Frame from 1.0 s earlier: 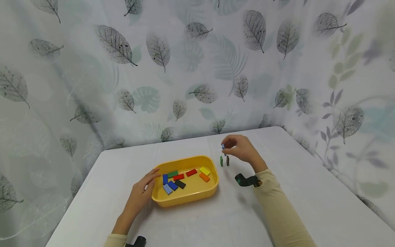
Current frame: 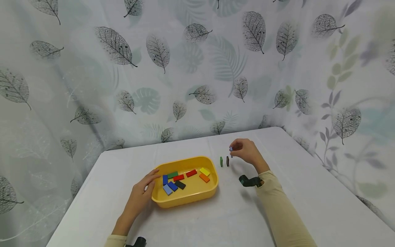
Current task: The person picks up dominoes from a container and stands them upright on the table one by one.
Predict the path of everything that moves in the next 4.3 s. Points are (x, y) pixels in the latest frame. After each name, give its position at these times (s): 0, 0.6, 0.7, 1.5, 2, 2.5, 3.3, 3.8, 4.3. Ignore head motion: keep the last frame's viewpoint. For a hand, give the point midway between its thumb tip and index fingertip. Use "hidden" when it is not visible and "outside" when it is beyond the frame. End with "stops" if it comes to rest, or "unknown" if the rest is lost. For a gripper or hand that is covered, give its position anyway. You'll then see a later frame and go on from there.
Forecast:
light blue domino: (231, 150) (232, 155) (232, 155) (232, 159) stops
right hand: (232, 151) (233, 156) (233, 156) (234, 159) (234, 160) (233, 154) (212, 149) (195, 171) (198, 176)

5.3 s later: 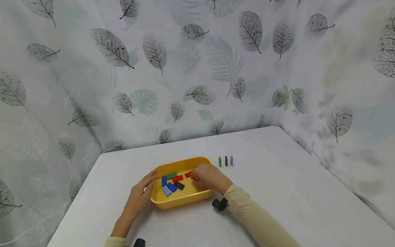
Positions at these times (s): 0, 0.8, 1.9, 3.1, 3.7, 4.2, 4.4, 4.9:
orange domino: (196, 178) (195, 178) (193, 174) (202, 160) (210, 155) (215, 151) (217, 149) (223, 147)
right hand: (195, 182) (194, 181) (193, 176) (203, 162) (210, 158) (215, 154) (218, 153) (224, 150)

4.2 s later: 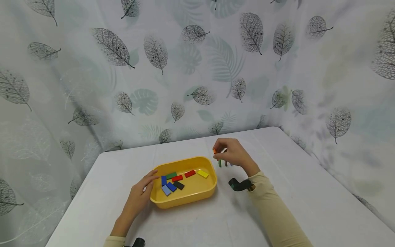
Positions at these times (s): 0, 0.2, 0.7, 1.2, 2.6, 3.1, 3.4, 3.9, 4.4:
orange domino: (215, 152) (217, 150) (223, 147) (227, 146) (235, 151) (236, 156) (236, 158) stops
right hand: (216, 154) (218, 153) (224, 150) (228, 149) (236, 152) (237, 156) stops

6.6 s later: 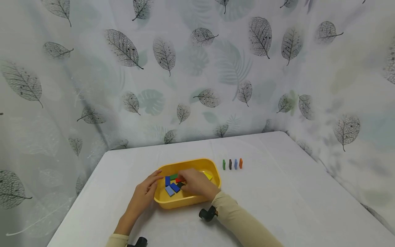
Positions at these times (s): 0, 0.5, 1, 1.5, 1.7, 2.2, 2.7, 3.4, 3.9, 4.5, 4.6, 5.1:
black domino: (181, 185) (182, 186) (183, 187) (183, 185) (183, 185) (184, 183) (185, 179) (190, 170) (198, 161) (206, 154) (208, 153) (216, 149)
right hand: (182, 185) (184, 188) (183, 188) (181, 189) (181, 189) (182, 186) (184, 183) (188, 172) (196, 163) (205, 157) (207, 156) (215, 151)

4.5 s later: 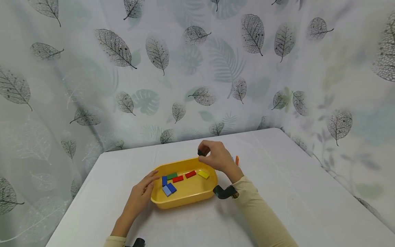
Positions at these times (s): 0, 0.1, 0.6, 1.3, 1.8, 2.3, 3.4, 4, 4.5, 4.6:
black domino: (201, 153) (203, 151) (211, 147) (222, 144) (228, 142) (234, 143) (241, 152) (241, 156) stops
right hand: (200, 155) (202, 154) (210, 150) (222, 145) (229, 144) (235, 144) (242, 150) (243, 155) stops

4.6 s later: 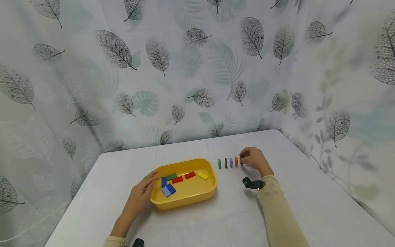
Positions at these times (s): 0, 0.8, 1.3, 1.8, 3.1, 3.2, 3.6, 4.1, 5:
right hand: (242, 158) (242, 159) (242, 153) (233, 142) (193, 170) (193, 171) (196, 174) stops

